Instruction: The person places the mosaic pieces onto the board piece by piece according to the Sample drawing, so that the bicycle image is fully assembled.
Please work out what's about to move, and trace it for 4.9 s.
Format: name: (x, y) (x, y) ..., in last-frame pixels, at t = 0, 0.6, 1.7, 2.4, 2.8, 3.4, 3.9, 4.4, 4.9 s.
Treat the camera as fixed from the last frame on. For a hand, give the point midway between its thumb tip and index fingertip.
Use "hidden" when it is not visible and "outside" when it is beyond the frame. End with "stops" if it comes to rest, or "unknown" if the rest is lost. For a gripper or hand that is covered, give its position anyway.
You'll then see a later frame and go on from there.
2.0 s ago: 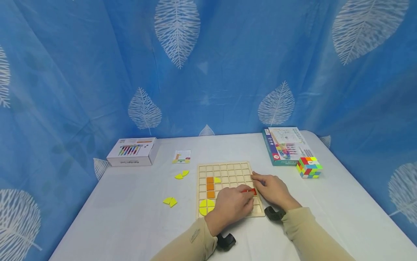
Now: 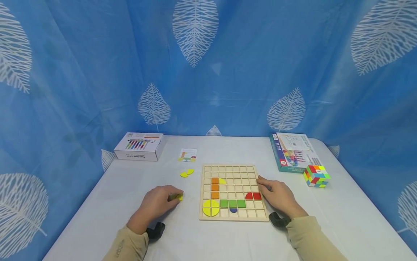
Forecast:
yellow quarter-circle mosaic piece: (179, 198) (182, 197) (187, 200) (187, 200) (188, 199) (189, 199) (194, 194) (205, 198) (222, 200)
left hand: (182, 200) (185, 199) (187, 201) (188, 202) (189, 201) (190, 201) (195, 196) (207, 200) (224, 201)

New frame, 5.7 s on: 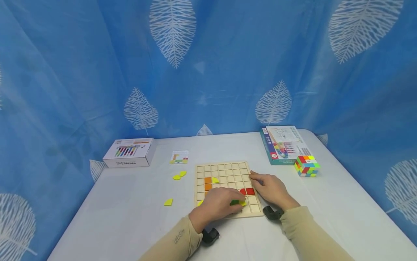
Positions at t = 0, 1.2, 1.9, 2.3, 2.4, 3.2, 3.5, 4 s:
left hand: (246, 207) (248, 208) (245, 208) (243, 199) (238, 192) (184, 175) stops

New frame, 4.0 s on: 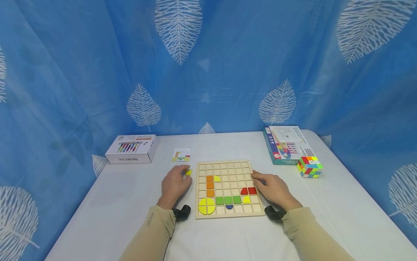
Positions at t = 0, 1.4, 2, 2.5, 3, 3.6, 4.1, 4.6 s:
yellow quarter-circle mosaic piece: (188, 173) (191, 174) (205, 173) (227, 184) (248, 201) (254, 199) stops
left hand: (189, 173) (191, 173) (204, 172) (227, 184) (251, 201) (253, 202) (255, 206) (257, 212)

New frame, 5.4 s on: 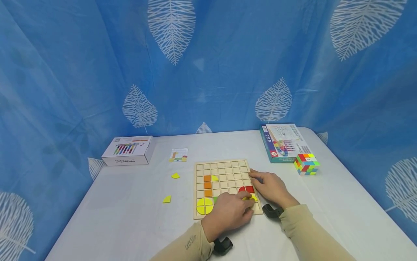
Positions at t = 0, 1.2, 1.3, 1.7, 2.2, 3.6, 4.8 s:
left hand: (254, 208) (254, 210) (254, 210) (254, 208) (188, 192) (173, 204) (177, 205)

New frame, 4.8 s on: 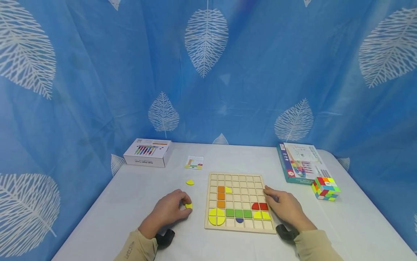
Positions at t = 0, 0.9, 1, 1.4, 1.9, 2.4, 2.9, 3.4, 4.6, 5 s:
yellow quarter-circle mosaic piece: (188, 206) (225, 225) (233, 232) (253, 231) (260, 227) (261, 225) stops
left hand: (191, 210) (227, 230) (235, 237) (257, 236) (262, 232) (263, 238) (262, 237) (264, 235) (194, 181) (196, 185)

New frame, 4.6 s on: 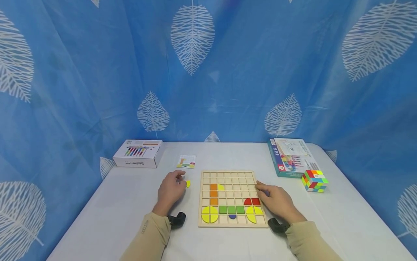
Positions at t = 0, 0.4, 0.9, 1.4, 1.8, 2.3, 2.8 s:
yellow quarter-circle mosaic piece: (188, 184) (187, 183) (199, 179) (247, 212) (258, 220) (262, 219) (261, 217)
left hand: (186, 180) (188, 184) (200, 182) (247, 214) (261, 223) (262, 227) (262, 233)

